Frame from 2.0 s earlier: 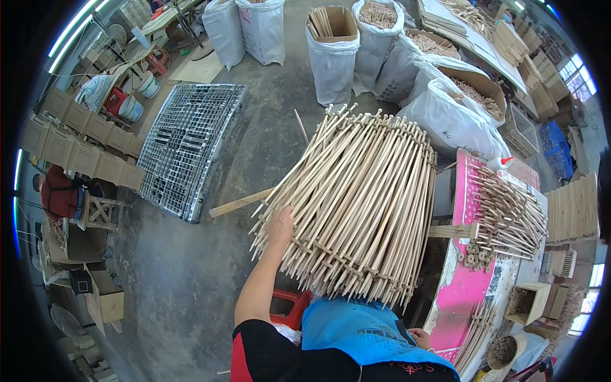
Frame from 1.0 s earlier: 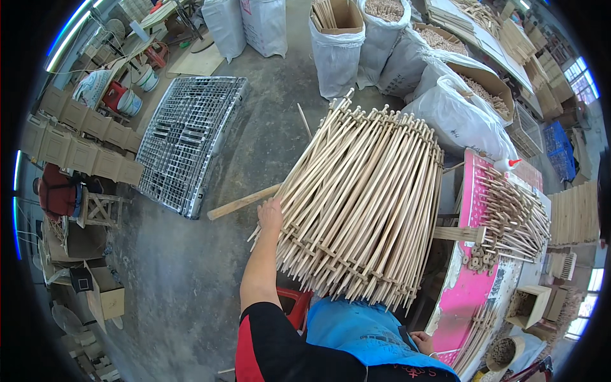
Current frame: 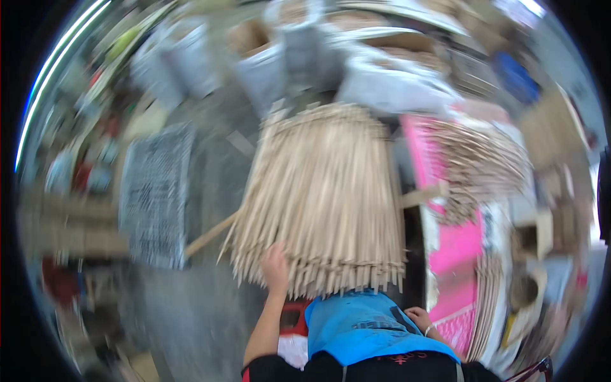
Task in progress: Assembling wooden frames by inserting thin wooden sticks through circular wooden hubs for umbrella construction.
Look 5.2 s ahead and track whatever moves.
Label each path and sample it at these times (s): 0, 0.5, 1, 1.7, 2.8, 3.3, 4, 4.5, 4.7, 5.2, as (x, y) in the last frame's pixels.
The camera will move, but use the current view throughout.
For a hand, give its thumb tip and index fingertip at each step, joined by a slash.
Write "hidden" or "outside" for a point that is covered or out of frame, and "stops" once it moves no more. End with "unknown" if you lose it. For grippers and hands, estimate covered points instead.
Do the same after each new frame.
wooden stick frame with hubs: hidden hidden (474, 315) (474, 315) (467, 321) (471, 316) (298, 207) (252, 186) stops
left hand: (281, 256)/(282, 244) (361, 275)/(366, 266) (414, 297)/(422, 285) (478, 298)/(483, 300) (463, 298)/(463, 300) (457, 305)/(458, 304) (273, 246)/(269, 233) (248, 211)/(246, 203) (250, 212)/(247, 204) (251, 216)/(247, 206)
right hand: (407, 314)/(405, 312) (406, 318)/(404, 316) (431, 320)/(429, 316) (434, 332)/(431, 328) (461, 326)/(460, 323) (471, 327)/(469, 323) (392, 283)/(382, 276) (405, 291)/(401, 288) (403, 290)/(399, 287) (401, 288)/(397, 285)

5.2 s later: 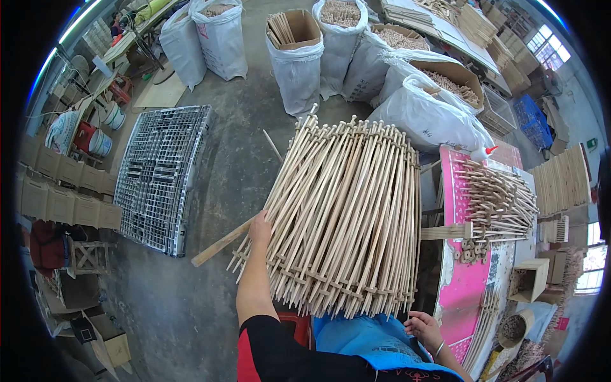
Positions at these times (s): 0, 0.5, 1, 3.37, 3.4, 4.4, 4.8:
wooden stick frame with hubs: hidden hidden (479, 348) (460, 342) (460, 342) (293, 185) (291, 186)
left hand: (267, 222)/(264, 211) (321, 225)/(322, 211) (464, 337)/(471, 337) (451, 340)/(454, 338) (449, 340)/(452, 337) (280, 207)/(277, 205) (281, 211)/(277, 206)
right hand: (414, 318)/(409, 315) (409, 333)/(405, 328) (438, 362)/(436, 356) (417, 374)/(416, 369) (419, 372)/(417, 368) (420, 338)/(417, 334) (417, 336)/(414, 333)

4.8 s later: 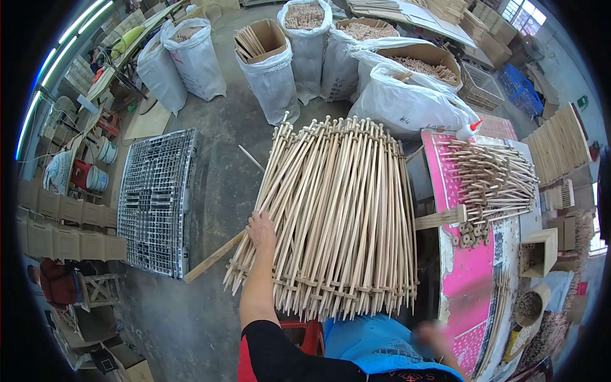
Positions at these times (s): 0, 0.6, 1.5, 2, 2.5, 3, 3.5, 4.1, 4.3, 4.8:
wooden stick frame with hubs: hidden hidden (480, 325) (480, 325) (480, 329) (478, 328) (478, 327) (404, 292) (312, 232) (266, 203)
left hand: (269, 222)/(264, 217) (281, 222)/(276, 196) (491, 316)/(498, 318) (488, 315)/(493, 316) (490, 318)/(496, 321) (487, 318)/(490, 319) (483, 324)/(487, 324) (391, 309)/(400, 295) (287, 273)/(286, 257) (254, 229)/(250, 221)
right hand: (425, 329)/(422, 326) (420, 335)/(418, 332) (431, 368)/(429, 363) (432, 370)/(431, 365) (435, 365)/(433, 360) (435, 366)/(433, 361) (433, 366)/(431, 362) (438, 334)/(435, 330) (430, 320)/(426, 316) (428, 321)/(425, 317)

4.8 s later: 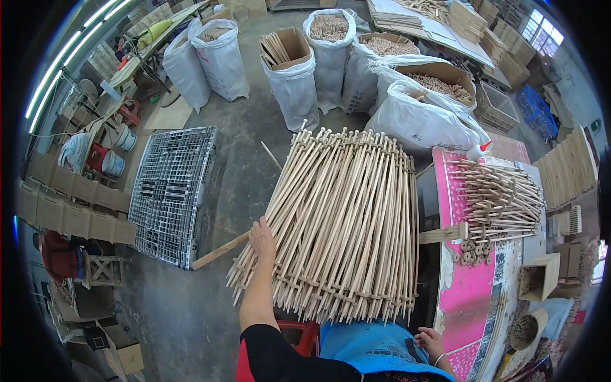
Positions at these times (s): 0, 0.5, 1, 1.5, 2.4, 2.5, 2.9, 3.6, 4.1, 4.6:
wooden stick frame with hubs: (487, 343) (487, 343) (487, 343) (487, 343) (487, 343) (487, 343) (486, 344) (485, 346) (468, 335) (313, 231)
left hand: (265, 228)/(263, 219) (269, 229)/(265, 219) (273, 233)/(261, 215) (438, 303)/(456, 295) (486, 328)/(493, 328) (486, 328)/(492, 327) (486, 327)/(493, 328) (486, 327)/(491, 332) (450, 331)/(468, 326) (285, 268)/(285, 247)
right hand: (422, 333)/(419, 329) (421, 330)/(418, 326) (418, 332)/(416, 329) (418, 356)/(416, 352) (425, 376)/(423, 372) (425, 376)/(424, 372) (425, 376)/(424, 372) (427, 376)/(425, 371) (432, 375)/(429, 373) (426, 344)/(425, 340)

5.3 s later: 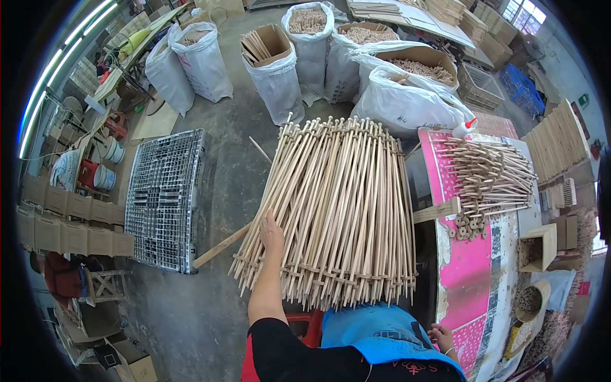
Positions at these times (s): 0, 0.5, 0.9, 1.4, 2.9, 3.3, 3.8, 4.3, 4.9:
white work glove with blue cuff: outside outside outside outside (468, 313) (476, 273) outside outside outside
handful of wooden ring hubs: hidden hidden hidden hidden hidden hidden hidden (522, 303) (509, 300)
left hand: (274, 225)/(269, 210) (285, 235)/(279, 217) (395, 308)/(403, 301) (419, 315)/(424, 311) (381, 318)/(384, 311) (388, 306)/(383, 300) (462, 297)/(467, 293) (521, 297)/(528, 293) (517, 298)/(523, 292)
right hand: (434, 329)/(433, 325) (422, 337)/(421, 332) (407, 357)/(407, 352) outside (461, 321)/(466, 316) (473, 278)/(476, 274) outside (516, 312)/(524, 310) (518, 299)/(520, 300)

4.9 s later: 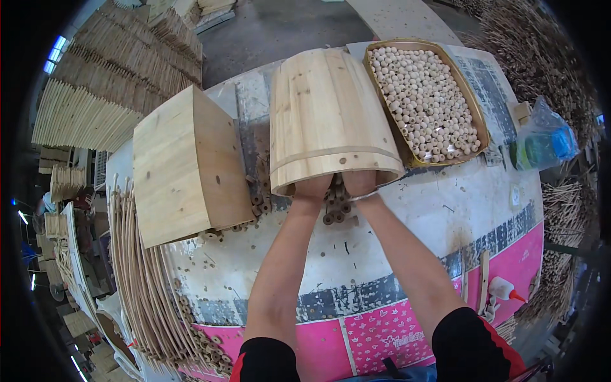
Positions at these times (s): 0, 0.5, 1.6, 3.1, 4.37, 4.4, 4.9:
handful of wooden ring hubs: (335, 196) (329, 193) (361, 225) stops
red plastic stool: hidden hidden (387, 371) (394, 339) stops
left hand: (334, 155)/(320, 134) (312, 197)/(315, 175) (394, 368)/(404, 362) (395, 363)/(410, 356) (395, 360)/(409, 352) stops
right hand: (337, 156)/(341, 141) (327, 201)/(327, 186) outside (457, 342)/(471, 350) (463, 337)/(479, 343) (463, 337)/(480, 344) (466, 332)/(473, 343)

